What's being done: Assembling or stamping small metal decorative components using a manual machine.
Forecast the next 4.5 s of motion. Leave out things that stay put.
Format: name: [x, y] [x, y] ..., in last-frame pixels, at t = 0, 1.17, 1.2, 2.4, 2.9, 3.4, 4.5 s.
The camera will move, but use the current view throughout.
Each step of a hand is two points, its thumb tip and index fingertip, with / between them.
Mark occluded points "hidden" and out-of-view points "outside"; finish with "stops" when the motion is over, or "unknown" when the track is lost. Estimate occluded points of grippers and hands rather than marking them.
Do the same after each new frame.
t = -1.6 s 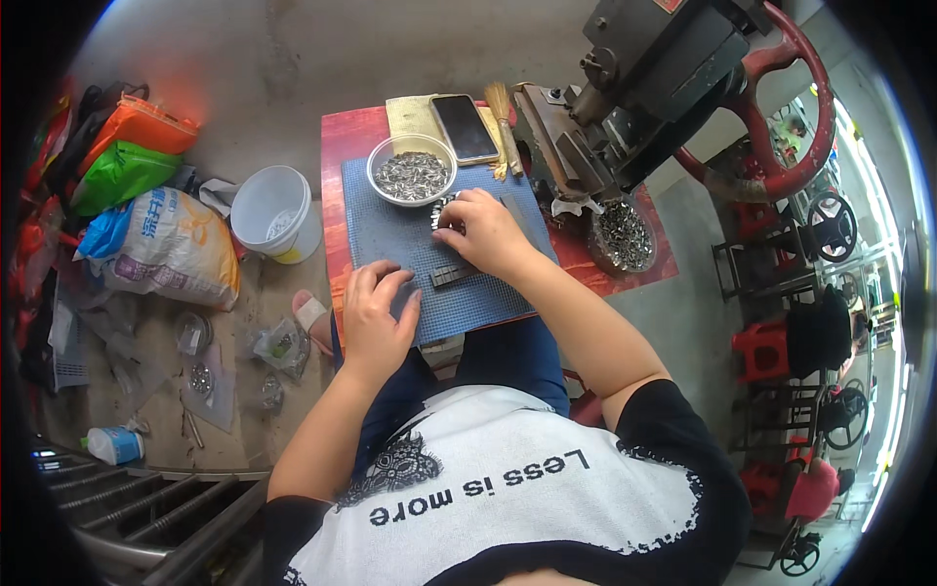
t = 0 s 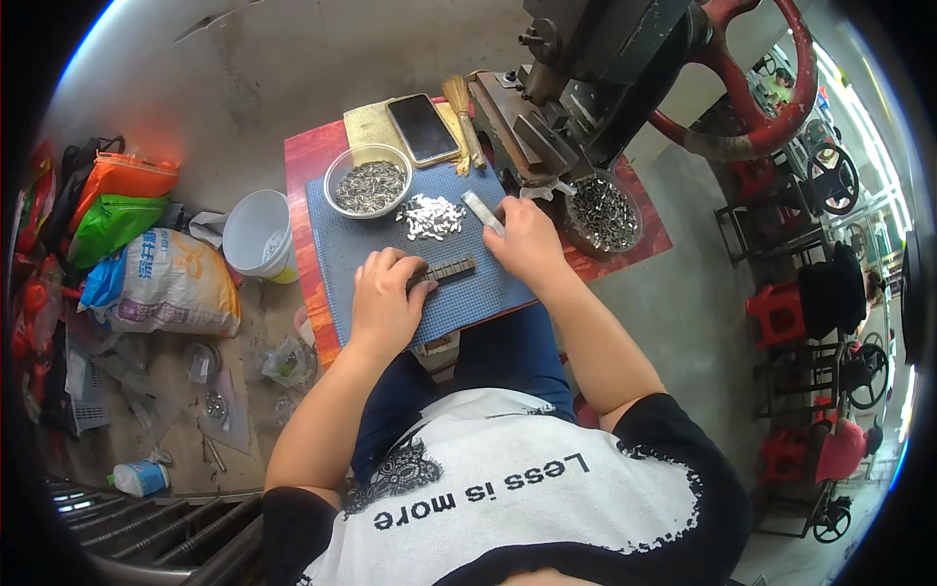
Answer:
flat silver metal strip: [483, 212] [434, 178] [433, 179] [410, 211] [415, 222] [452, 208] [467, 208]
left hand: [429, 285]/[421, 268] [392, 244]/[375, 215] [386, 236]/[369, 211] [358, 190]/[342, 187] [371, 210]/[353, 202] [408, 269]/[366, 231] [416, 296]/[407, 278]
right hand: [491, 226]/[503, 218] [446, 188]/[444, 183] [447, 190]/[444, 184] [432, 211]/[424, 204] [427, 220]/[415, 213] [464, 221]/[463, 212] [446, 260]/[447, 250]

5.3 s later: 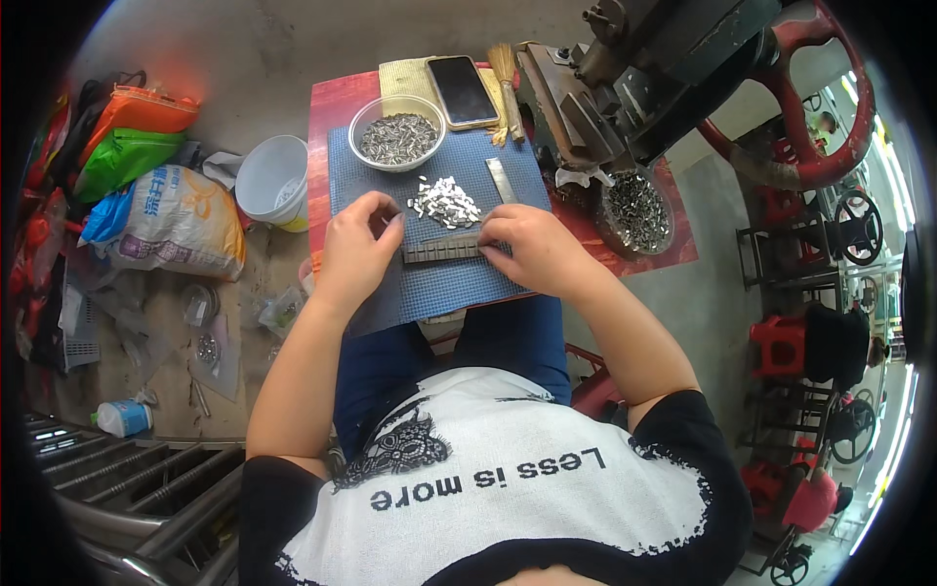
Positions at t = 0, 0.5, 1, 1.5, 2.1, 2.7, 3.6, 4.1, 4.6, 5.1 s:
left hand: [398, 222]/[395, 218] [405, 252]/[401, 243] [406, 216]/[403, 210] [416, 226]/[413, 216] [416, 227]/[412, 217] [417, 254]/[414, 243] [419, 221]/[411, 214] [421, 237]/[417, 230] [415, 254]/[413, 233] [420, 268]/[408, 253]
right hand: [489, 250]/[488, 241] [478, 226]/[480, 216] [482, 248]/[482, 242] [495, 213]/[496, 203] [470, 250]/[470, 240] [461, 229]/[460, 221] [461, 254]/[458, 246] [462, 219]/[465, 211] [448, 250]/[447, 236] [491, 229]/[491, 220]

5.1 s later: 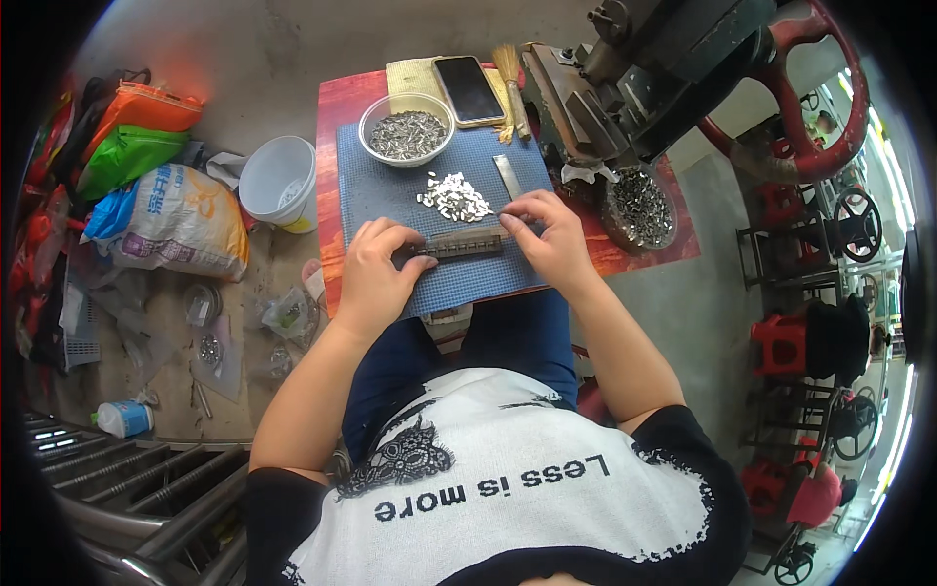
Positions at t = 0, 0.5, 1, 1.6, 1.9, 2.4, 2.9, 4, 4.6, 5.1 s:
left hand: [431, 262]/[419, 247] [311, 254]/[291, 238] [378, 362]/[355, 341] [362, 392]/[357, 377] [366, 413]/[358, 402] [377, 415]/[365, 391] [380, 406]/[369, 386] [355, 196]/[360, 182] [377, 134]/[378, 128] [410, 145]/[411, 132]
right hand: [501, 223]/[501, 215] [540, 261]/[556, 257] [524, 344]/[553, 332] [533, 392]/[549, 383] [541, 422]/[551, 410] [560, 401]/[572, 385] [546, 385]/[551, 372] [529, 361]/[533, 347] [559, 267]/[561, 258] [480, 150]/[480, 143]

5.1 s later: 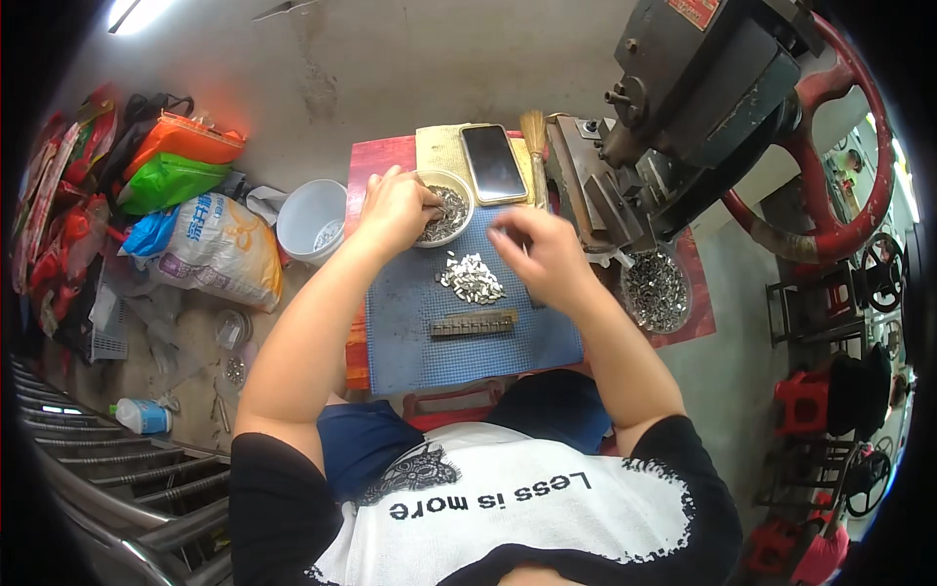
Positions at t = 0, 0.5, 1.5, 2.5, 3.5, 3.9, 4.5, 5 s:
left hand: [434, 218]/[436, 204] [430, 214]/[431, 206] [429, 213]/[434, 198] [430, 203]/[421, 197] [441, 332]/[425, 318] stops
right hand: [494, 237]/[496, 228] [426, 202]/[437, 202] [429, 200]/[436, 201] [435, 187]/[437, 189] [438, 286]/[446, 275] [447, 312]/[457, 301] [455, 314]/[459, 302] [469, 314]/[471, 299]

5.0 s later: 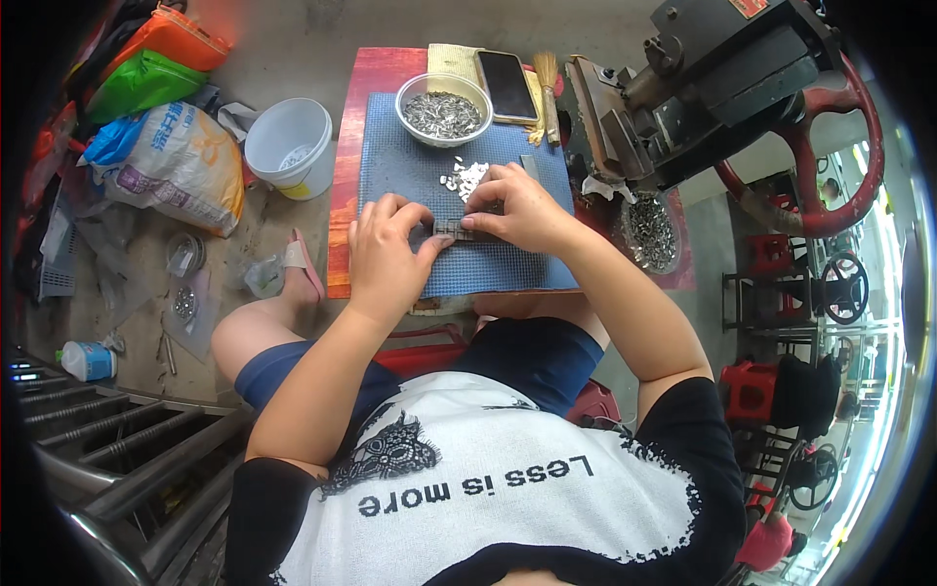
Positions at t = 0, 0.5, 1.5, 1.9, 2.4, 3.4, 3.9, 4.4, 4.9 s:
slotted dark metal jig bar: [466, 231] [466, 231] [466, 231] [466, 231] [466, 231] [506, 205] [613, 134] [606, 144] [615, 145]
flat silver metal strip: [530, 171] [530, 171] [532, 179] [533, 182] [481, 224] [525, 199] [632, 131] [627, 141] [639, 143]
left hand: [444, 241]/[428, 225] [443, 239]/[426, 225] [438, 244]/[421, 228] [437, 242]/[421, 226] [428, 223]/[421, 220] [486, 212]/[478, 170] [624, 186]/[601, 95] [618, 184]/[596, 92] [626, 186]/[597, 88]
right hand: [468, 227]/[471, 213] [475, 229]/[479, 214] [502, 187]/[508, 183] [523, 183]/[539, 181] [497, 236]/[496, 216] [539, 223]/[541, 201] [625, 151]/[633, 149] [633, 135]/[625, 142] [647, 136]/[643, 142]

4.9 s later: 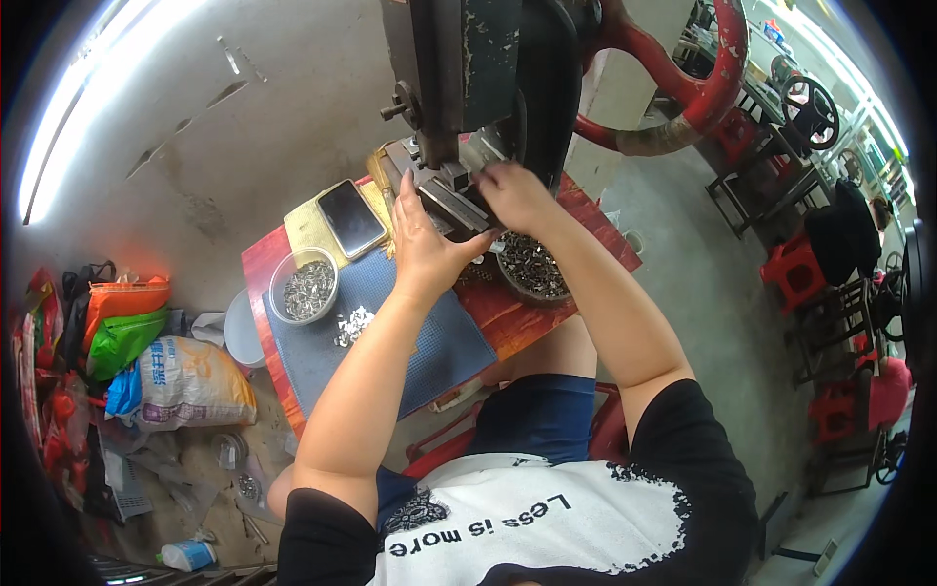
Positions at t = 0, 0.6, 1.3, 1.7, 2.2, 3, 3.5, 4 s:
slotted dark metal jig bar: [454, 207] [437, 196] [437, 187] [455, 209] [458, 210] [543, 244] [562, 233] [381, 360]
flat silver metal strip: [455, 201] [438, 192] [439, 182] [457, 204] [460, 205] [433, 268] [420, 303] [411, 289]
left hand: [487, 235]/[401, 173] [467, 221]/[378, 159] [468, 209]/[393, 143] [491, 239]/[400, 172] [492, 241]/[407, 171] [550, 275]/[519, 173] [445, 326]/[390, 267] [349, 363]/[336, 347]
right hand: [479, 171]/[487, 175] [686, 70]/[696, 69] [692, 85]/[702, 82] [686, 89]/[696, 90] [532, 174]/[535, 153] [546, 227]/[541, 227] [568, 218]/[551, 227] [400, 367]/[388, 345]

